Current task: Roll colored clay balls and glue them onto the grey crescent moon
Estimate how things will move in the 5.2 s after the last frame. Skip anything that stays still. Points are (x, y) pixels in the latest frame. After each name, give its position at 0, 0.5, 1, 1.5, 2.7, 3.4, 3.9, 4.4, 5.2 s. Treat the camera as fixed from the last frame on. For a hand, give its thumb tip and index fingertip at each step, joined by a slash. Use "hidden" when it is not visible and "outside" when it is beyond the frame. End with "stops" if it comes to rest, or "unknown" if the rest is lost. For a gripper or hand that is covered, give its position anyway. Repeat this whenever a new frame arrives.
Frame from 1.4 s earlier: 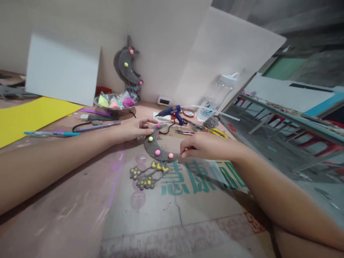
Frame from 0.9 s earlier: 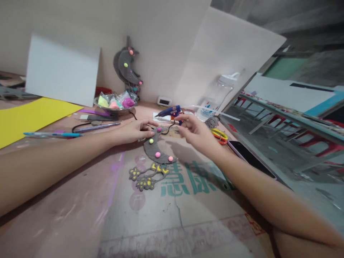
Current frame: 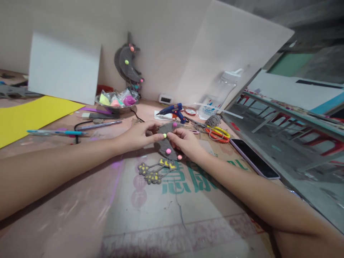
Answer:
grey crescent moon ornament with colored clay balls and dangling charms: (166, 144) (165, 146) (164, 147) (163, 152) (161, 160) (161, 160) (161, 161) (162, 158) (161, 158)
left hand: (164, 136)/(166, 130) (164, 138)/(164, 135) (163, 133)/(157, 139) (161, 137)/(154, 141) (163, 135)/(168, 130) (164, 139)/(163, 140) (165, 137)/(162, 140) (162, 132)/(163, 130) (164, 138)/(164, 136)
right hand: (165, 134)/(170, 140) (165, 136)/(169, 141) (164, 137)/(168, 141) (173, 127)/(171, 137) (166, 135)/(168, 143) (166, 135)/(166, 142) (166, 136)/(166, 143) (167, 134)/(168, 141) (167, 133)/(168, 140)

